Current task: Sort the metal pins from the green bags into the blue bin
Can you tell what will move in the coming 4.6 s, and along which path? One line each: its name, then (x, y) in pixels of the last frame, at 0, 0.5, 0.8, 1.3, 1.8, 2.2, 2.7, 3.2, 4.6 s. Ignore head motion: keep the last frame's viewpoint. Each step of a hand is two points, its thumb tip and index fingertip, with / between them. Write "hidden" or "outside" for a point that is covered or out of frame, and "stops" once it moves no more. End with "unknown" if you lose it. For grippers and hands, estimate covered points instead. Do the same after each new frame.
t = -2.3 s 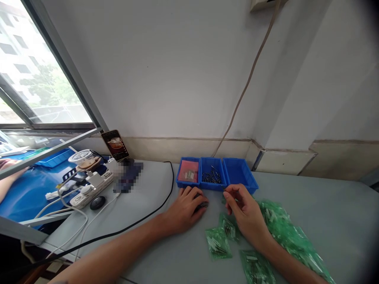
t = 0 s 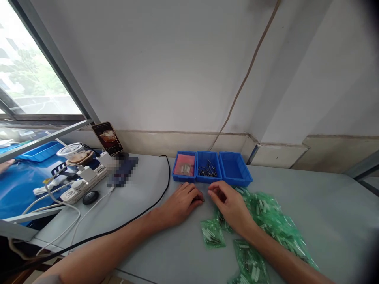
metal pin: (216, 191) hidden hidden hidden (226, 185) (227, 181) (229, 190) (223, 184) (214, 184)
right hand: (210, 190)/(210, 191) (209, 195)/(208, 200) (214, 190)/(214, 194) (219, 186)/(212, 185) (219, 182)/(218, 184) (223, 180)/(218, 180) (217, 184)/(219, 185) (218, 183)/(216, 184) (215, 186)/(215, 187)

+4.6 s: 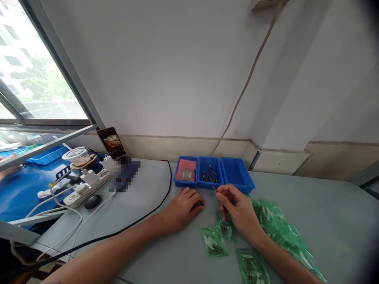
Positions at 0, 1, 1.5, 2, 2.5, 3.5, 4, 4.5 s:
metal pin: (216, 190) (226, 192) (226, 193) (225, 191) (217, 189) (217, 187) (220, 184) (221, 185)

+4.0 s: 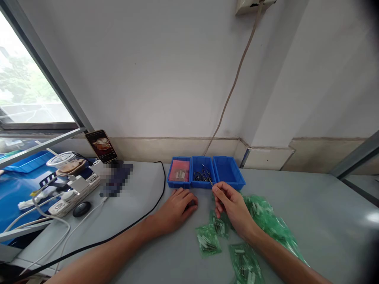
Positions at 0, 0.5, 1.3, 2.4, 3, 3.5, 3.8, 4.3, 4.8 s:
metal pin: (211, 183) (213, 184) hidden hidden (212, 194) (212, 199) (215, 196) stops
right hand: (213, 186)/(215, 196) (211, 187)/(214, 193) (204, 198)/(202, 200) (212, 187)/(213, 191) (212, 189)/(208, 191) (209, 190)/(210, 197) (214, 186)/(208, 193) (213, 186)/(207, 191) (214, 185)/(210, 195)

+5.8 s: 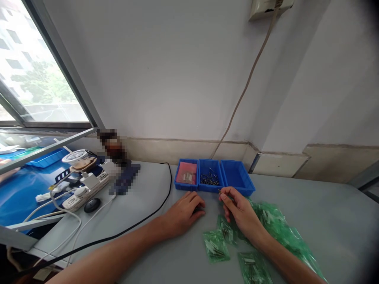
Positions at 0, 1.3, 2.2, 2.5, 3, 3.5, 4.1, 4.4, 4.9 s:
metal pin: (221, 196) (218, 191) (218, 186) (207, 207) hidden hidden hidden hidden hidden
left hand: (203, 213)/(203, 209) (201, 213)/(199, 208) (199, 209)/(201, 209) (201, 210)/(202, 208) (200, 210)/(202, 209) (199, 209)/(201, 209) (197, 209)/(201, 207) stops
right hand: (220, 192)/(220, 197) (219, 194)/(222, 203) (221, 186)/(218, 188) (208, 208)/(208, 208) (208, 208)/(208, 212) (211, 208)/(210, 213) (216, 202)/(210, 204) stops

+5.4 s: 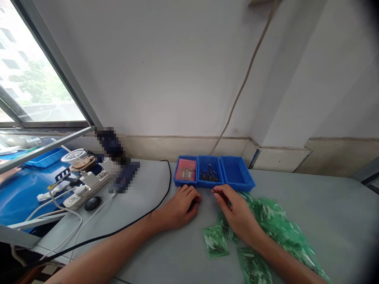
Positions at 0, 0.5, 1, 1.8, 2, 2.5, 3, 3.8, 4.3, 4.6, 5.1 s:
right hand: (217, 193)/(212, 194) (223, 188)/(217, 187) (220, 191)/(215, 192) (221, 189)/(215, 187) (221, 190)/(215, 188) (221, 190)/(214, 188) (221, 190)/(214, 189) (220, 190)/(217, 193) (222, 189)/(218, 194) (220, 191)/(218, 192) (218, 192)/(219, 193)

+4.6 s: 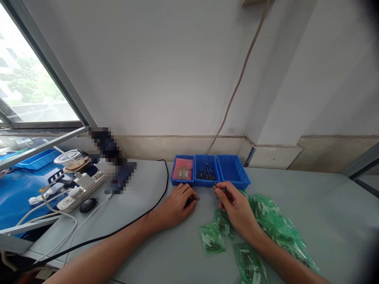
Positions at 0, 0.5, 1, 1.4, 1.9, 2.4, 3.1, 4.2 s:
left hand: (195, 201)/(195, 201) (195, 201)/(196, 201) (196, 201)/(196, 201) (196, 204)/(196, 202) (193, 203)/(195, 204) (192, 203)/(197, 203) (188, 205)/(197, 204) (191, 204)/(196, 204)
right hand: (217, 189)/(214, 190) (215, 190)/(216, 191) (217, 187)/(213, 189) (215, 188)/(216, 191) (219, 183)/(221, 196) (217, 186)/(217, 195) stops

